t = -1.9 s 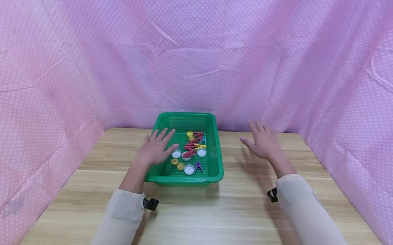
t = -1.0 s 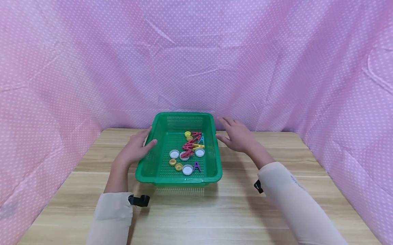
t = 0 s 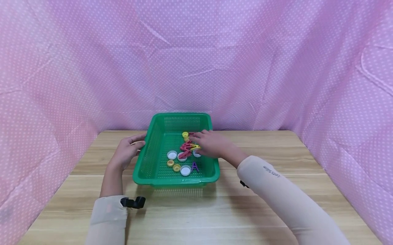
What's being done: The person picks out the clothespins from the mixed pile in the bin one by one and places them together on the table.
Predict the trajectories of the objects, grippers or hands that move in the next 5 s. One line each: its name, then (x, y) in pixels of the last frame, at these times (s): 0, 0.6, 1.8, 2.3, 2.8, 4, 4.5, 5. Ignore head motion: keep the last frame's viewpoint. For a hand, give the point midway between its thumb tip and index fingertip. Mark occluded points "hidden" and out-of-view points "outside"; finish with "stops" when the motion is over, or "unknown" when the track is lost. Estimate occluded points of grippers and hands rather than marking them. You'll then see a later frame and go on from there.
red clothespin: (184, 155) (184, 155) (183, 155) (182, 156) (183, 157) (184, 148) (192, 136) (213, 126)
right hand: (189, 147) (184, 155) (181, 158) (180, 159) (181, 158) (182, 152) (191, 138) (212, 129)

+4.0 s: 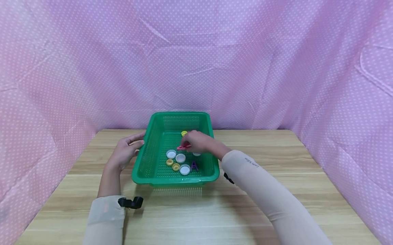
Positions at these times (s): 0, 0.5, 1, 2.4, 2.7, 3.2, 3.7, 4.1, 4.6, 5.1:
red clothespin: (183, 148) (192, 135) (212, 125) (264, 139) (271, 141) (280, 145) stops
right hand: (182, 151) (191, 137) (212, 128) (263, 141) (269, 144) (279, 148) (282, 150) (282, 147) (264, 131) (242, 126)

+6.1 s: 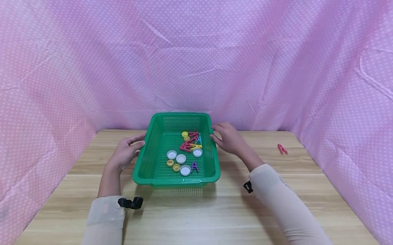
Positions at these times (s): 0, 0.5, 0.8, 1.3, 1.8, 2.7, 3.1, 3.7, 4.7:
purple clothespin: (195, 167) (195, 167) (195, 167) (195, 167) (192, 162) (188, 158) (188, 158) (184, 157) (188, 142)
right hand: (209, 133) (193, 147) (189, 156) (189, 169) (189, 166) (184, 163) (184, 162) (181, 161) (186, 145)

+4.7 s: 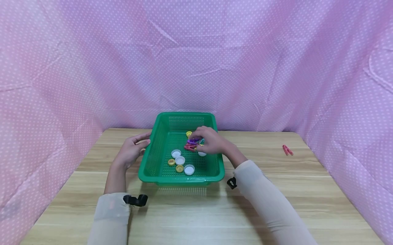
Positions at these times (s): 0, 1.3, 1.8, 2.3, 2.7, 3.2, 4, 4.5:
purple clothespin: (193, 142) (232, 132) (249, 131) (264, 134) (271, 138) (277, 143) (276, 149) (275, 149)
right hand: (191, 144) (231, 134) (248, 134) (263, 136) (269, 140) (276, 145) (274, 152) (273, 152)

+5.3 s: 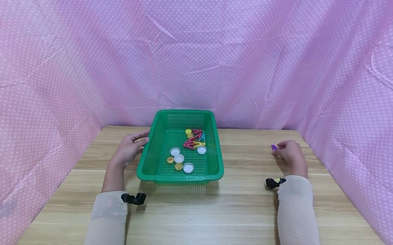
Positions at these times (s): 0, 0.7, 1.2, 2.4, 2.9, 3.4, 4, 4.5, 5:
right hand: (275, 150) (271, 138) (259, 134) (212, 126) (197, 133) (190, 143) (187, 148) (189, 151) (187, 152)

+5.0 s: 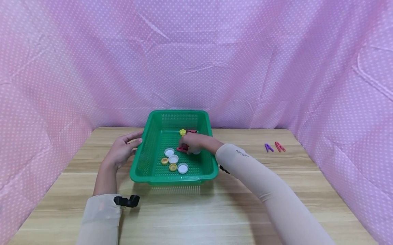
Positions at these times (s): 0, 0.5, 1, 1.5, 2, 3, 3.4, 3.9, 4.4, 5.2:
red clothespin: (182, 149) (182, 150) (179, 143) (182, 136) (193, 129) (227, 128) (238, 131) (251, 136) (256, 142) (258, 148)
right hand: (181, 153) (181, 152) (177, 144) (180, 138) (193, 131) (226, 131) (237, 134) (249, 139) (255, 145) (256, 153)

